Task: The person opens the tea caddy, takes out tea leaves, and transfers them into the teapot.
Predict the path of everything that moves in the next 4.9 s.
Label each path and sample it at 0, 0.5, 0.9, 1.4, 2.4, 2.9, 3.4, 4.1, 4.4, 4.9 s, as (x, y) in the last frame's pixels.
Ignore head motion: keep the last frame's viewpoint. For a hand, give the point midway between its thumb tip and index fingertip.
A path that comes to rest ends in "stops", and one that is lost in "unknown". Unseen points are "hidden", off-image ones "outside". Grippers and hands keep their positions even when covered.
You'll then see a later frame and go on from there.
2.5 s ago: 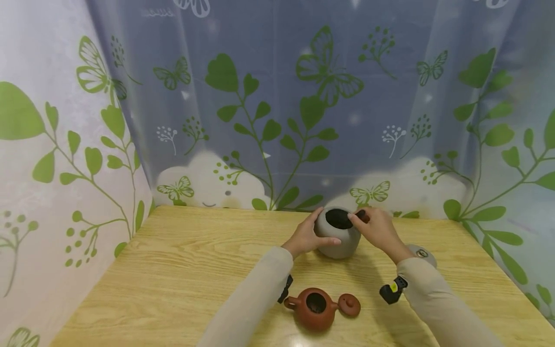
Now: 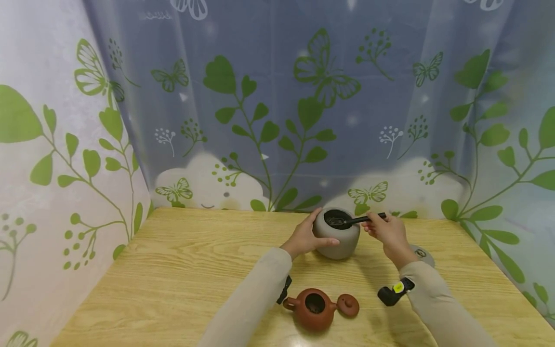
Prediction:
black tea scoop: (358, 220) (362, 218) (361, 219) (350, 239) (339, 278) (336, 278) (333, 279) (336, 274) (344, 260) (363, 233)
right hand: (362, 213) (368, 210) (367, 212) (357, 228) (341, 262) (338, 262) (333, 264) (340, 257) (348, 246) (369, 223)

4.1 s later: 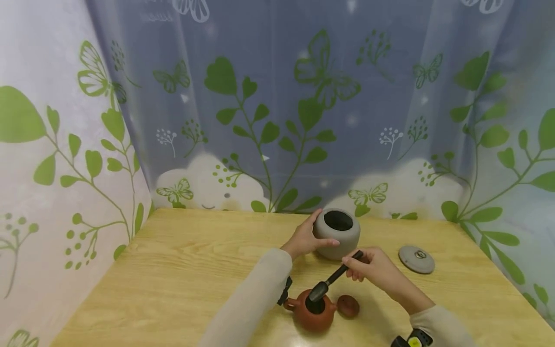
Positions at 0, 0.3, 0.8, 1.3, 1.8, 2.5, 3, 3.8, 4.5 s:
black tea scoop: (336, 275) (344, 260) (363, 234) (365, 219) (356, 219) (353, 221) (352, 223) (353, 224) (358, 221)
right hand: (340, 258) (349, 247) (369, 224) (371, 212) (355, 213) (346, 221) (346, 222) (353, 219) (362, 214)

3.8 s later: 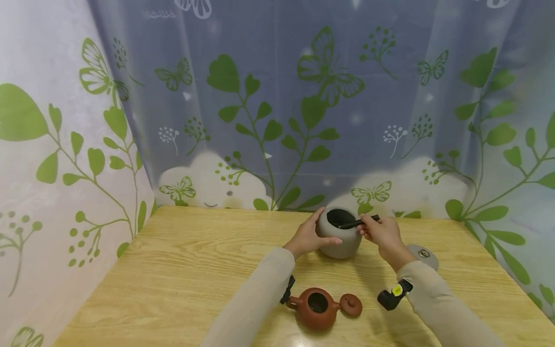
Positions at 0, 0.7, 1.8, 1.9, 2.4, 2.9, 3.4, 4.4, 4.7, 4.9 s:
black tea scoop: (356, 223) (361, 220) (357, 234) (354, 239) (346, 263) (342, 276) (338, 279) (340, 276) (351, 268) (354, 267)
right hand: (356, 217) (365, 213) (364, 225) (361, 231) (353, 249) (347, 262) (340, 263) (343, 259) (354, 252) (358, 253)

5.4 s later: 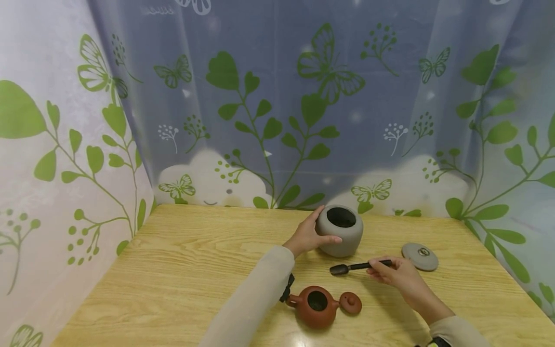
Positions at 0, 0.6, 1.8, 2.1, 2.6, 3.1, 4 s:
right hand: (363, 257) (364, 269) (363, 273) (363, 273) (357, 270) (350, 283) (345, 295)

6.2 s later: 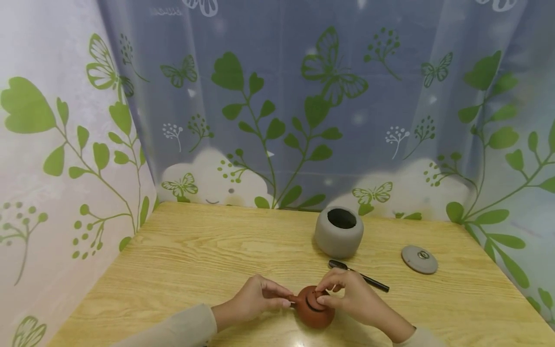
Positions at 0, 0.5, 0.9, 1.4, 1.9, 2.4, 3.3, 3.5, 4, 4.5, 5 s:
left hand: (292, 294) (292, 294) (292, 294) (290, 282) (293, 248) (308, 225) (325, 216) (328, 217) unknown
right hand: (314, 290) (312, 292) (312, 293) (317, 283) (348, 258) (381, 249) (411, 249) stops

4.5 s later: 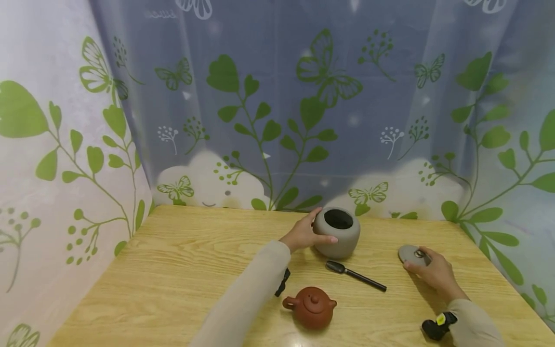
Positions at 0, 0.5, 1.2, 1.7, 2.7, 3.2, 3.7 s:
gray tea caddy lid: (415, 256) (414, 256) (399, 244) (382, 230) (342, 218) (337, 218) (336, 217)
right hand: (405, 249) (406, 249) (391, 238) (374, 225) (339, 214) (333, 214) (333, 214)

